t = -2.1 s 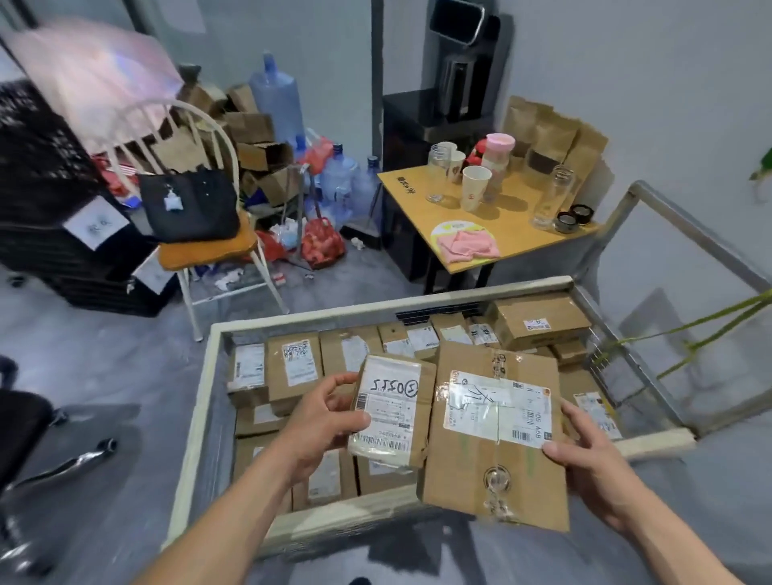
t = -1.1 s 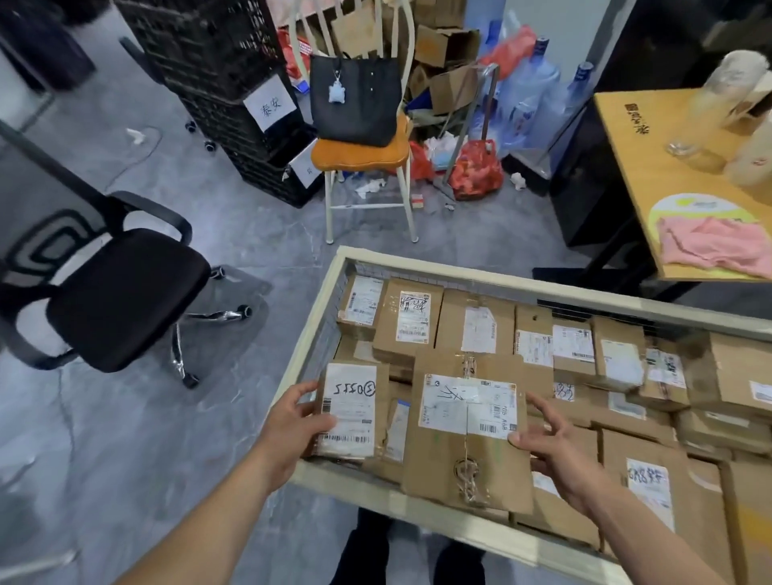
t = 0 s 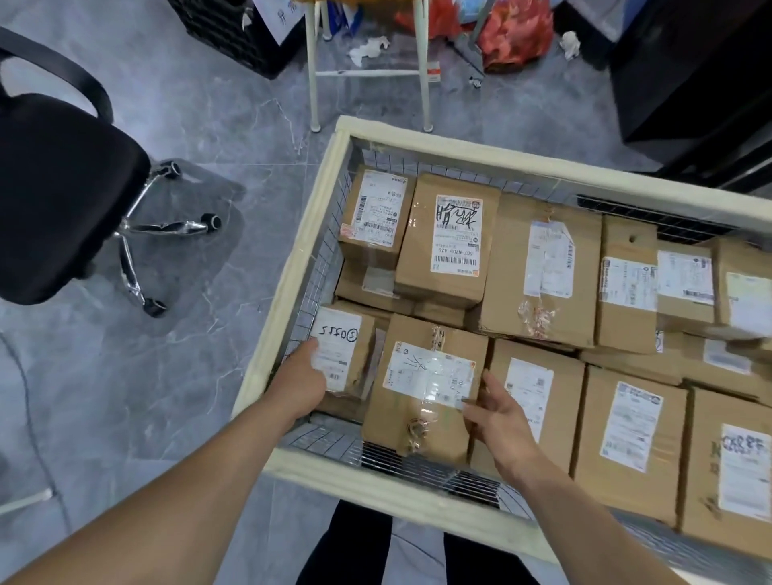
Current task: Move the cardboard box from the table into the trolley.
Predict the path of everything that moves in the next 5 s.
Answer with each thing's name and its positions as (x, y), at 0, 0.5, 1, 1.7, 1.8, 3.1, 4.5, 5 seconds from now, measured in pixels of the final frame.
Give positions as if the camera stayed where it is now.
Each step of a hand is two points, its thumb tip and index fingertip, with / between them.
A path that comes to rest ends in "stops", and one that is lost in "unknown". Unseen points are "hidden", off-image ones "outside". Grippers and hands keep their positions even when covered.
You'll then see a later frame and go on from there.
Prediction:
small cardboard box marked 2220: (340, 350) (338, 352) (341, 435) hidden hidden hidden hidden hidden
left hand: (313, 375)/(316, 336) (327, 385)/(323, 344) (684, 445)/(667, 293) unknown
right hand: (460, 416)/(464, 375) (475, 443)/(479, 389) outside unknown

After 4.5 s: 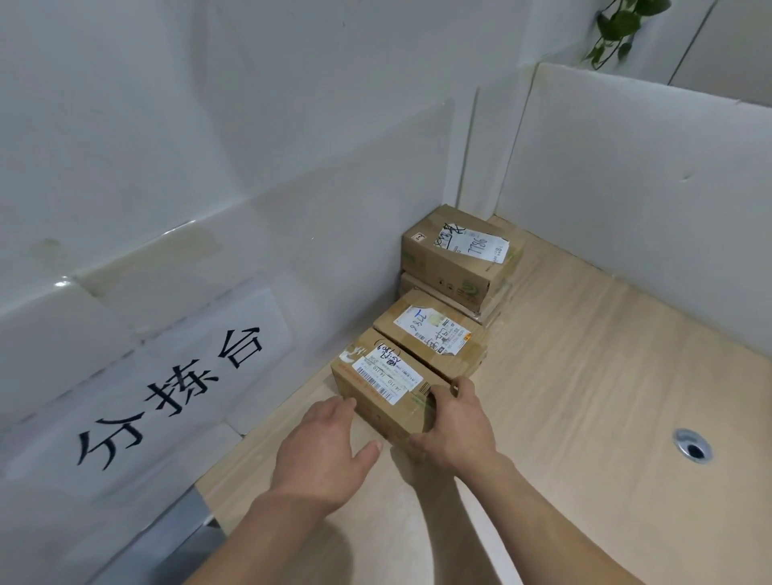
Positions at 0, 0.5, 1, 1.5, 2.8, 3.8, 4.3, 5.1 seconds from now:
narrow cardboard box with barcode: (388, 384) (365, 413) (372, 424) (376, 440) (377, 444) (363, 462) (376, 491) (376, 480)
cardboard box with torn label: (432, 335) (432, 335) (432, 335) (432, 335) (456, 419) (445, 498) (453, 549) (457, 552)
left hand: (377, 428)/(354, 384) (374, 449)/(362, 415) (388, 447)/(371, 418) (383, 446)/(367, 412) (372, 460)/(369, 434) (345, 492)/(350, 425) (356, 501)/(380, 452) (413, 512)/(421, 493)
right hand: (400, 431)/(427, 394) (366, 468)/(411, 437) (371, 491)/(412, 454) (420, 417)/(440, 395) (439, 483)/(484, 438) (452, 526)/(467, 509) outside/(476, 571) (483, 577)/(479, 574)

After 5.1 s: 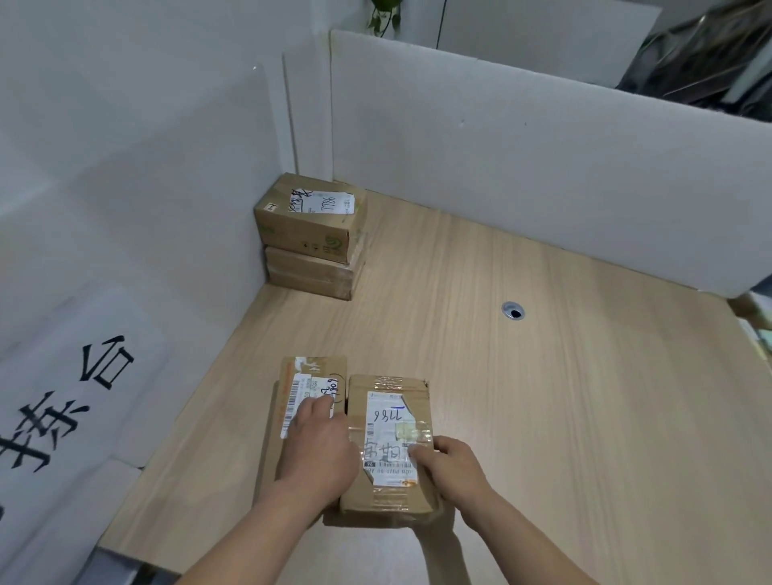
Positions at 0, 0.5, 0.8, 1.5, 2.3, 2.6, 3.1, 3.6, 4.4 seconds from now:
narrow cardboard box with barcode: (305, 422) (304, 421) (304, 421) (313, 432) (319, 432) (332, 432) (340, 434) (339, 440) (321, 417)
cardboard box with torn label: (388, 444) (408, 416) (423, 408) (421, 400) (402, 437) (419, 439) (425, 447) (424, 453) (437, 413)
left hand: (346, 434)/(347, 420) (373, 407)/(369, 400) (388, 394)/(383, 386) (339, 396)/(332, 374) (307, 426)/(299, 419) (318, 435)/(317, 424) (325, 440)/(322, 422) (330, 463)/(317, 413) (303, 443)/(290, 391)
right hand: (412, 451)/(409, 451) (429, 417)/(425, 420) (444, 408)/(440, 413) (441, 401)/(439, 392) (418, 435)/(420, 421) (433, 440)/(428, 432) (440, 449)/(433, 443) (446, 449)/(433, 452) (459, 406)/(452, 407)

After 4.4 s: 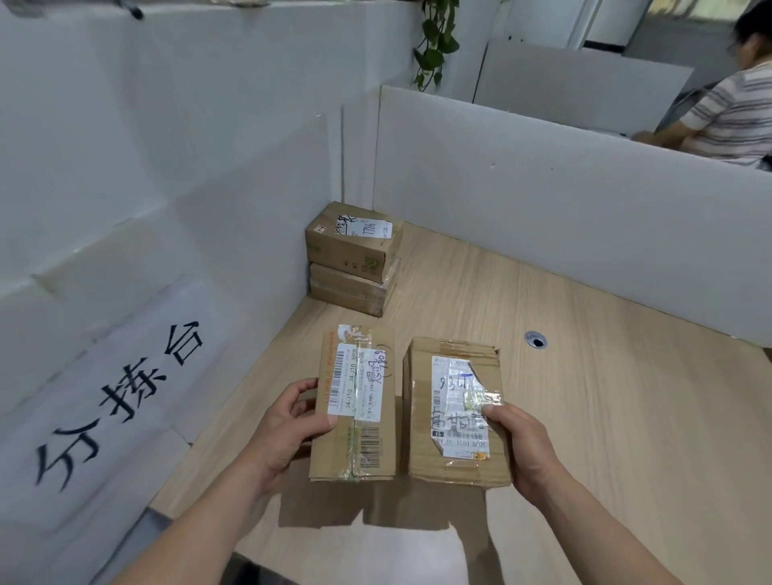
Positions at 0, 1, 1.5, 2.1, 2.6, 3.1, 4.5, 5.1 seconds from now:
narrow cardboard box with barcode: (355, 404) outside outside hidden hidden hidden hidden hidden
cardboard box with torn label: (457, 411) (412, 469) outside outside outside hidden hidden hidden
left hand: (339, 422)/(328, 382) outside outside unknown
right hand: (478, 410)/(471, 413) (439, 454)/(426, 457) outside outside outside unknown

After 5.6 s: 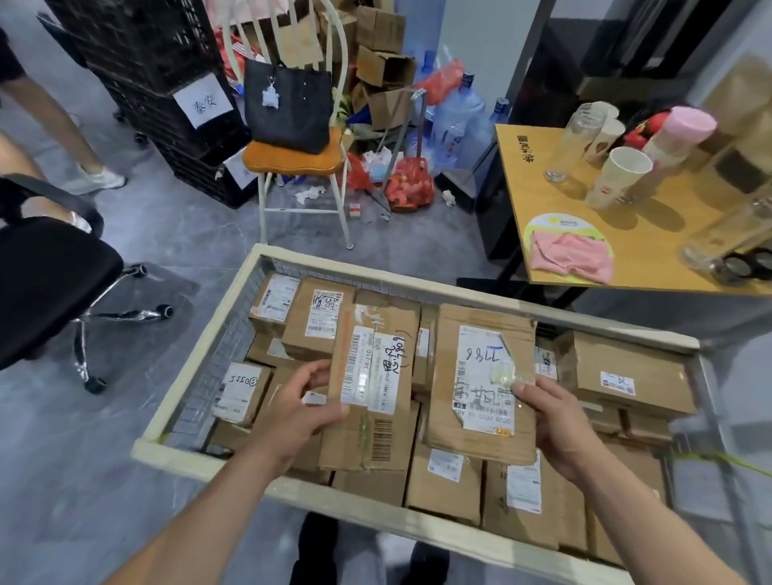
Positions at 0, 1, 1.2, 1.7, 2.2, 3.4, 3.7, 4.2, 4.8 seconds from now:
narrow cardboard box with barcode: (370, 387) (370, 414) (366, 423) (358, 425) (353, 425) (384, 455) (384, 455) (384, 455) hidden
cardboard box with torn label: (482, 384) (456, 439) (450, 443) (417, 444) (405, 447) (414, 456) (414, 456) (414, 456) hidden
left hand: (352, 411)/(340, 366) (361, 432)/(353, 403) (356, 443)/(349, 415) (348, 436)/(343, 413) (337, 430)/(342, 406) (406, 428)/(394, 404) (454, 392)/(450, 350) (704, 510)/(701, 440) unknown
right hand: (505, 392)/(503, 378) (465, 437)/(471, 437) (468, 444)/(465, 445) (439, 443)/(432, 439) (425, 458)/(421, 448) (462, 430)/(472, 408) (512, 412)/(532, 382) (770, 574)/outside unknown

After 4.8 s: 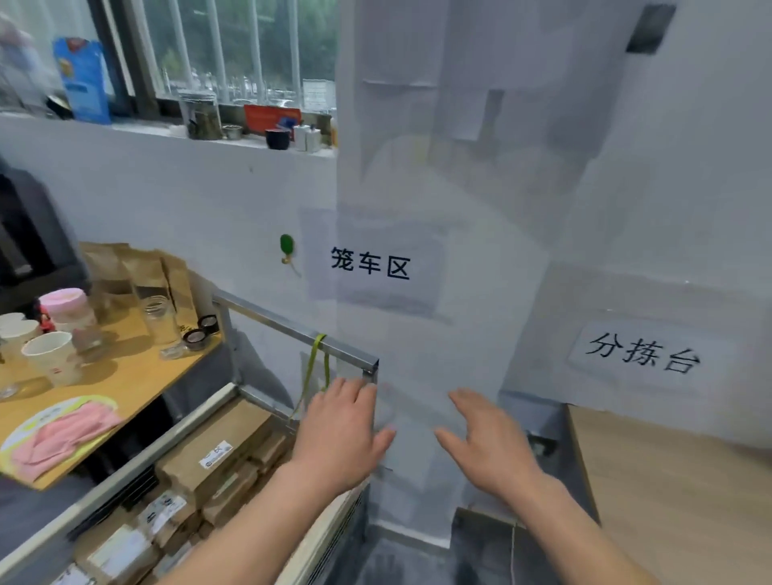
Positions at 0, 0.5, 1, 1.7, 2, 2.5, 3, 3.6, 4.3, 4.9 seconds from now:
left hand: (398, 423)/(376, 390) (590, 408)/(547, 371) (675, 400)/(656, 362) outside outside outside outside outside outside outside
right hand: (437, 424)/(452, 386) (618, 417)/(632, 383) (719, 414)/(754, 386) outside outside outside outside outside outside outside

